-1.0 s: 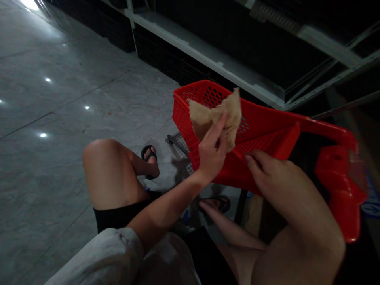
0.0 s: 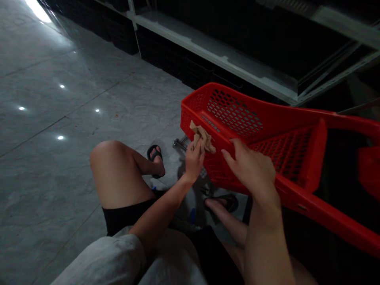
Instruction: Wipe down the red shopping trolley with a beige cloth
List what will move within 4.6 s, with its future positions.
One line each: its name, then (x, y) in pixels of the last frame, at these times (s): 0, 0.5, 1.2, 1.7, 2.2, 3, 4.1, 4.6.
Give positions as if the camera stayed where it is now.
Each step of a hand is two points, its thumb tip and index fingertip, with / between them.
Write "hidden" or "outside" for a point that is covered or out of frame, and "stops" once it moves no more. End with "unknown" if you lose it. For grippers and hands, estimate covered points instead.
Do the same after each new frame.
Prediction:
red shopping trolley: (264, 142) (269, 142) (268, 142) (269, 146) (271, 147) (269, 149) (279, 150) (271, 150)
beige cloth: (202, 138) (208, 148) (210, 163) (211, 163) (211, 163) (203, 130) (202, 177) (197, 155)
left hand: (202, 149)/(202, 137) (207, 157)/(209, 151) (210, 167)/(211, 163) unknown
right hand: (226, 149)/(231, 143) (232, 148)/(236, 145) (237, 152)/(239, 143) (238, 154)/(240, 146) (240, 157)/(240, 145) (239, 163)/(235, 153) (215, 178)/(213, 182) (213, 178)/(211, 183)

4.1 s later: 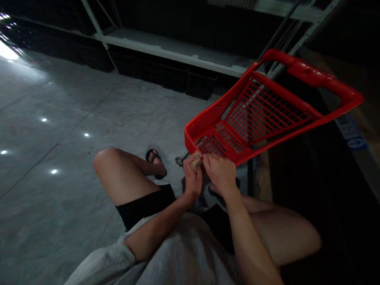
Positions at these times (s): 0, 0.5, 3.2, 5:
red shopping trolley: (246, 119) (241, 120) (239, 137) (239, 138)
beige cloth: (196, 161) (186, 143) (203, 183) (269, 155)
left hand: (196, 165)/(194, 158) (187, 148)/(186, 144) (198, 189)/(200, 193) (266, 156)/(271, 151)
right hand: (206, 156)/(206, 162) (204, 157)/(205, 163) (232, 170)/(229, 180) (271, 170)/(280, 156)

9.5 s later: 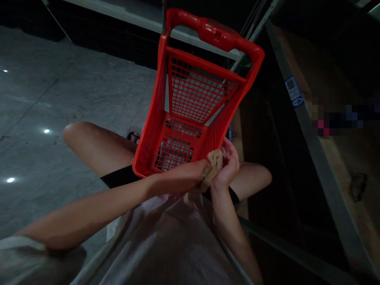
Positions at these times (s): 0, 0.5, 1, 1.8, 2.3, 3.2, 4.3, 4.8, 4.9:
red shopping trolley: (187, 123) (186, 117) (187, 116) (192, 119) (194, 118) (195, 117) (193, 122) (192, 119) (191, 119)
beige cloth: (212, 167) (156, 170) (146, 163) (153, 133) (160, 90) (157, 59) hidden (164, 118) (169, 120)
left hand: (210, 171)/(212, 172) (149, 170)/(154, 173) (139, 166)/(144, 166) (154, 121)/(161, 122) (155, 98)/(152, 78) (158, 106)/(154, 83) (159, 90)/(165, 65) (158, 94)/(166, 67) (161, 98)/(171, 74)
right hand: (226, 155)/(227, 141) (177, 159)/(176, 159) (178, 160)/(176, 161) (164, 140)/(168, 128) (166, 94)/(166, 79) (157, 72)/(154, 59) unknown

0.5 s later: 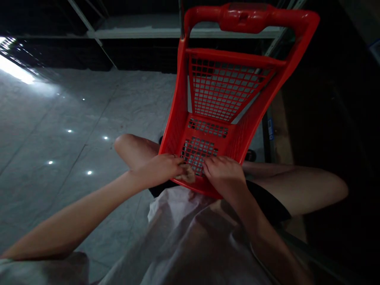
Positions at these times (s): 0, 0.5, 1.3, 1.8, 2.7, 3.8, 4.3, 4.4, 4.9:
red shopping trolley: (214, 119) (215, 118) (221, 120) (223, 120) (224, 118) (222, 123) (221, 121) stops
beige cloth: (186, 173) (177, 168) (181, 138) (186, 95) (182, 66) hidden (191, 121) (196, 122) (221, 125)
left hand: (180, 174)/(184, 176) (171, 171)/(175, 170) (182, 126)/(189, 126) (182, 104)/(178, 86) (185, 112)/(181, 90) (185, 96)/(190, 70) (185, 100)/(191, 72) (188, 103)/(196, 77) (200, 124)/(204, 128)
right hand: (207, 164)/(206, 163) (208, 164)/(206, 165) (193, 145)/(196, 132) (192, 98)/(191, 84) (183, 79)/(179, 67) unknown

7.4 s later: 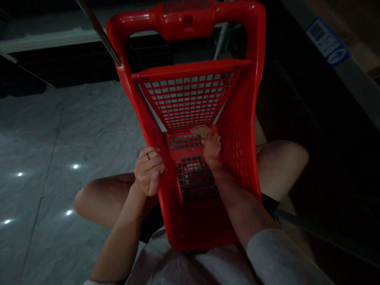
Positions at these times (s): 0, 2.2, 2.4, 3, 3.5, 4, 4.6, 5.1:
red shopping trolley: (195, 135) (190, 148) (191, 149) (193, 149) (190, 138) (188, 130) (185, 127) (184, 123)
beige cloth: (201, 132) hidden (198, 160) (210, 150) (198, 159) (185, 168) (181, 174) (156, 158)
left hand: (157, 174)/(160, 180) (165, 198)/(166, 200) (164, 197)/(164, 199) (163, 196)/(165, 200) (161, 182)/(165, 189) (158, 182)/(164, 190) (161, 170)/(175, 163) (149, 153)/(160, 147)

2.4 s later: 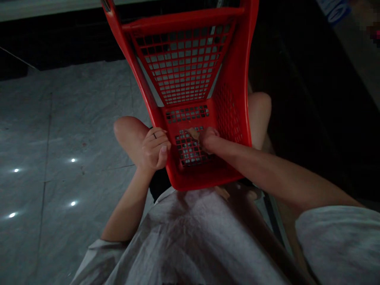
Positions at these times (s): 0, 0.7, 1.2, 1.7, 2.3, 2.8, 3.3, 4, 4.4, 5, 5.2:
red shopping trolley: (190, 105) (192, 104) (189, 96) (187, 89) (184, 84) (183, 78) (183, 78) (180, 60) (173, 50) (169, 44) (164, 44)
beige cloth: (196, 135) (208, 125) (196, 134) (183, 143) (180, 138) (157, 116) (153, 96) (162, 72) (128, 44) (203, 79) (157, 54)
left hand: (166, 148)/(166, 157) (166, 146)/(167, 157) (163, 136)/(167, 148) (160, 136)/(166, 149) (162, 126)/(175, 124) (149, 112)/(159, 107) (144, 88)/(153, 87) (157, 68)/(159, 66) (135, 49)/(126, 41) (195, 79)/(200, 73) (158, 55)/(155, 50)
right hand: (201, 144)/(200, 142) (196, 137)/(192, 134) unknown

